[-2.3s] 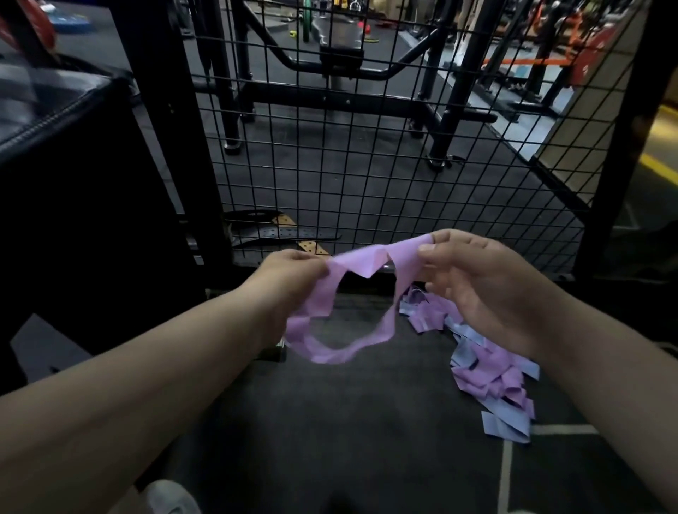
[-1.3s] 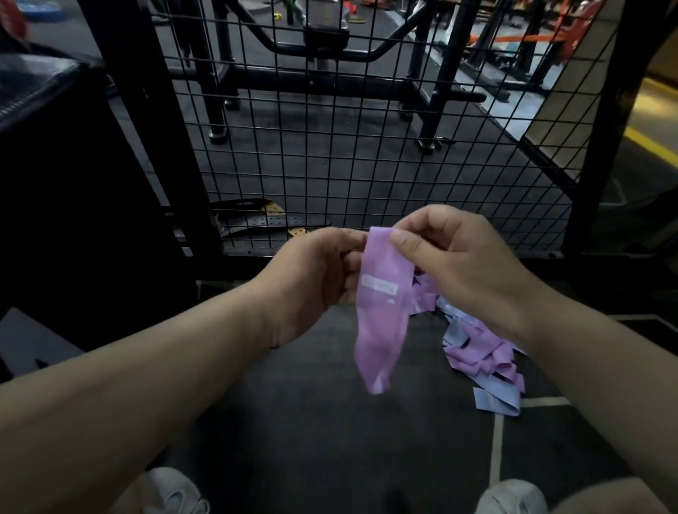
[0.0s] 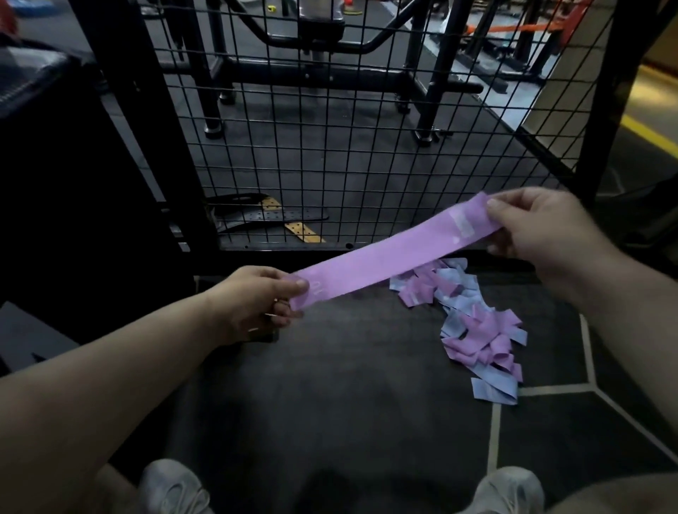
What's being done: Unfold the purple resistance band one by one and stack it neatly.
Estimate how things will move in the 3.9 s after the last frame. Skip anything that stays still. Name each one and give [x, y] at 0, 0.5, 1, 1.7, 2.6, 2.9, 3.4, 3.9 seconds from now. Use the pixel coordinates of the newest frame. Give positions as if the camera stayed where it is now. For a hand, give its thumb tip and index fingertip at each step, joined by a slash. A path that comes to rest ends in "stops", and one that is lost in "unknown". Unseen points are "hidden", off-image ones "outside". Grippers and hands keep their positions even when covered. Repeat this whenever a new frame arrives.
purple resistance band: [392, 254] [330, 369] [333, 392] stops
purple resistance band: [418, 288] [418, 288] [418, 288] [414, 275] [340, 301] [367, 303] [363, 294] [369, 291]
left hand: [308, 290]/[304, 291] [268, 353]/[269, 355] [281, 392]/[280, 392] [291, 370]/[280, 357] [399, 246]/[398, 244] [383, 275]/[393, 271] [382, 263]/[378, 269] [380, 267]/[391, 266]
right hand: [491, 204]/[484, 206] [398, 370]/[398, 370] [392, 379]/[394, 383] [418, 290]/[417, 288] [386, 203]/[385, 199] [404, 216]/[392, 223] [396, 222]/[389, 223] [398, 239]/[399, 234]

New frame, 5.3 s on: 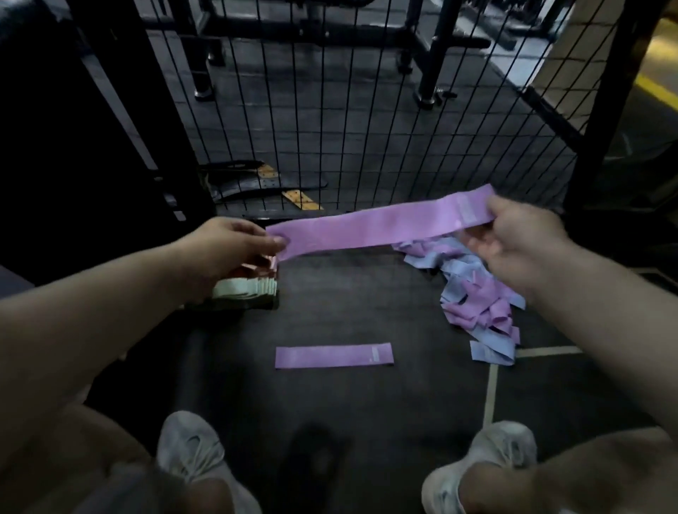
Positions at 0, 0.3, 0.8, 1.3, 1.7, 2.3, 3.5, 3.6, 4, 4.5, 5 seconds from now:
purple resistance band: [379, 226] [331, 276] [334, 352] [336, 360] [332, 354] [323, 351] [330, 340] stops
purple resistance band: [475, 303] [475, 303] [475, 303] [475, 303] [475, 303] [475, 303] [421, 236] [402, 248] [367, 263] [355, 274] [408, 209]
left hand: [286, 247]/[278, 248] [252, 266]/[250, 266] [276, 355]/[272, 357] [280, 366]/[282, 362] [278, 360]/[279, 354] [285, 349]/[271, 352] [409, 209]/[412, 194] [413, 185]/[413, 188] [374, 200]/[376, 207] [370, 195]/[370, 195] [357, 260]/[364, 253]
right hand: [480, 198]/[469, 198] [404, 285]/[397, 283] [393, 345]/[390, 349] [391, 353]/[392, 355] [388, 346]/[391, 349] [429, 325]/[427, 317] [443, 213]/[427, 183] [441, 203]/[419, 169] [359, 241]/[361, 177] [359, 226]/[356, 175] [462, 120]/[440, 112]

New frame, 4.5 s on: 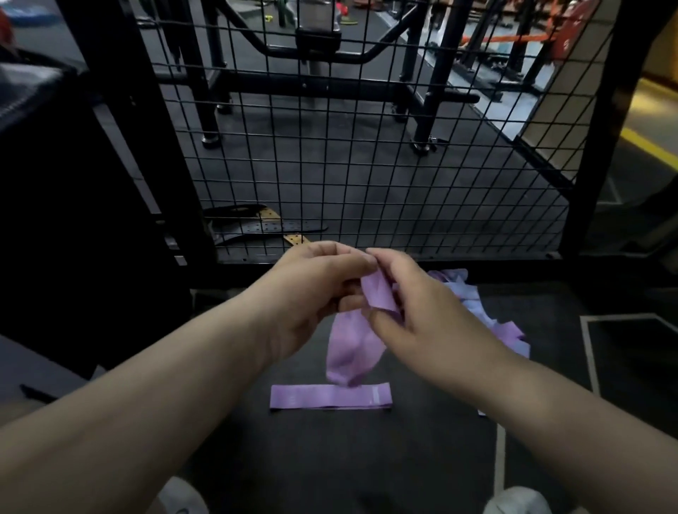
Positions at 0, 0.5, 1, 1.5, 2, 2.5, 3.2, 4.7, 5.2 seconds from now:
purple resistance band: [358, 329] [410, 263] [409, 264] [364, 293] [364, 310] [356, 308] [432, 259] [351, 340] [374, 301]
left hand: [376, 266]/[376, 266] [364, 331]/[370, 319] [337, 306]/[349, 303] [368, 280]/[387, 261] [340, 303]/[379, 272] [335, 308]/[346, 272] [363, 324]/[362, 320] [377, 286]/[376, 300] [383, 326]/[373, 324]
right hand: [366, 297]/[362, 246] [464, 197]/[443, 188] [482, 196]/[469, 198] [435, 241]/[432, 207] [369, 334]/[375, 290] [399, 251]/[399, 244] [533, 195]/[540, 181] [394, 251]/[386, 265] [432, 228]/[426, 242]

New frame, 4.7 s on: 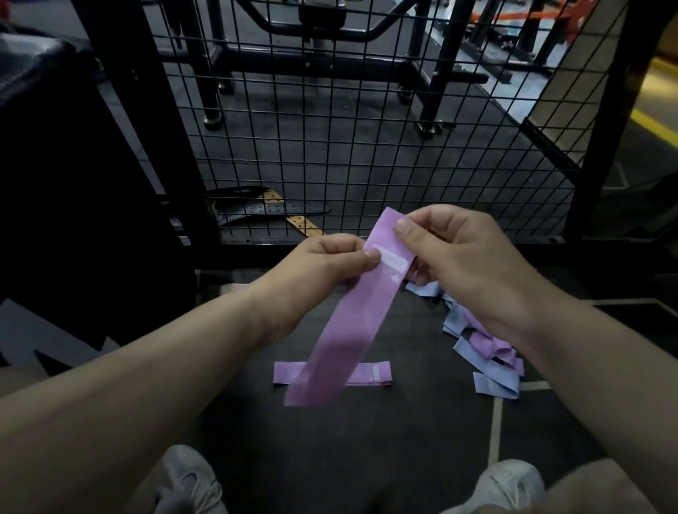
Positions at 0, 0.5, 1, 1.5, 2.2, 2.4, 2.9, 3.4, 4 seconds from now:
purple resistance band: [354, 313] [378, 276] [370, 297] [337, 361] [335, 369] [334, 367] [335, 371] stops
left hand: [380, 257]/[380, 271] [386, 295]/[376, 295] [292, 316]/[286, 319] [275, 352]/[277, 352] [286, 368]/[277, 371] [295, 375]/[286, 345] [295, 378]/[300, 358] [278, 371]/[273, 369] [280, 361]/[259, 364]
right hand: [398, 222]/[390, 236] [436, 200]/[431, 215] [455, 268]/[449, 281] [396, 356]/[398, 359] [392, 373]/[399, 366] [376, 384]/[375, 349] [377, 380]/[374, 364] [389, 371]/[392, 369] [420, 355]/[429, 341]

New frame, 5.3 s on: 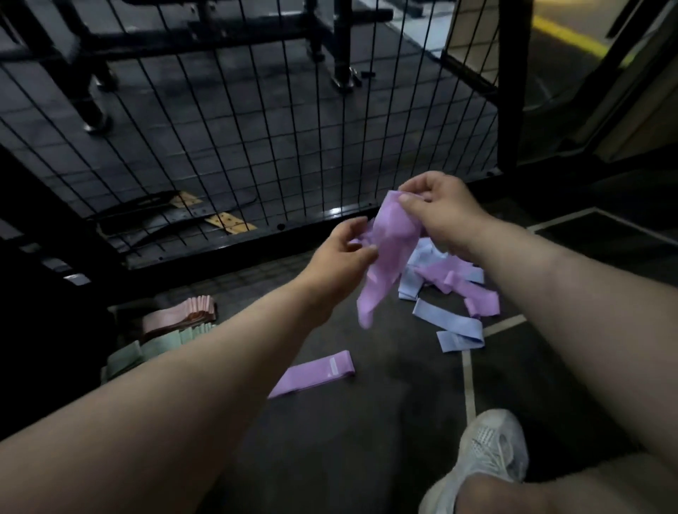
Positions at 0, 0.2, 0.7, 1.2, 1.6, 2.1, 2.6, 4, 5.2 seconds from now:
purple resistance band: [387, 252] [371, 258] [295, 216] [258, 263] [291, 247] [275, 242] [299, 264] [287, 268] [273, 253]
left hand: [378, 251]/[372, 227] [388, 225]/[373, 197] [267, 222]/[265, 190] [169, 196]/[223, 214] [208, 212]/[236, 204] [197, 200]/[247, 208] [193, 206]/[252, 201] [215, 227]/[243, 236] [208, 259]/[218, 267]
right hand: [400, 196]/[400, 193] [367, 176]/[370, 163] [236, 121]/[239, 127] [194, 207]/[201, 214] [189, 153]/[219, 161] [203, 221]/[195, 149] [207, 188]/[279, 145] [231, 216]/[229, 210] [238, 171]/[230, 169]

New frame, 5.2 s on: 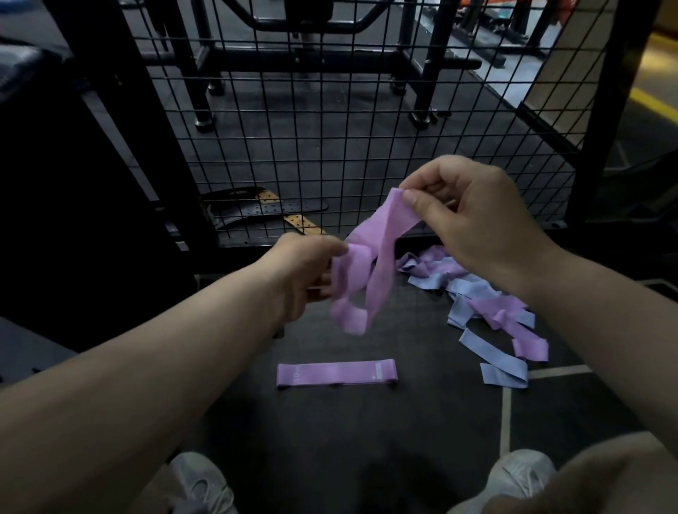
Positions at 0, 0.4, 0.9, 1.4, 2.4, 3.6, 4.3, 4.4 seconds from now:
purple resistance band: [371, 258] [390, 276] [384, 286] [392, 263] [339, 359] [343, 373] stops
left hand: [348, 251]/[350, 258] [378, 222]/[396, 227] [385, 229]/[396, 243] [368, 314]/[367, 305] [271, 343]/[275, 352] [303, 384]/[307, 358] [320, 375]/[327, 361] [321, 375]/[326, 364]
right hand: [407, 194]/[403, 192] [388, 214]/[389, 200] [390, 209]/[389, 225] [467, 170]/[466, 178] [403, 361]/[404, 360] [384, 377]/[376, 360] [368, 379]/[360, 370] [367, 377]/[360, 365]

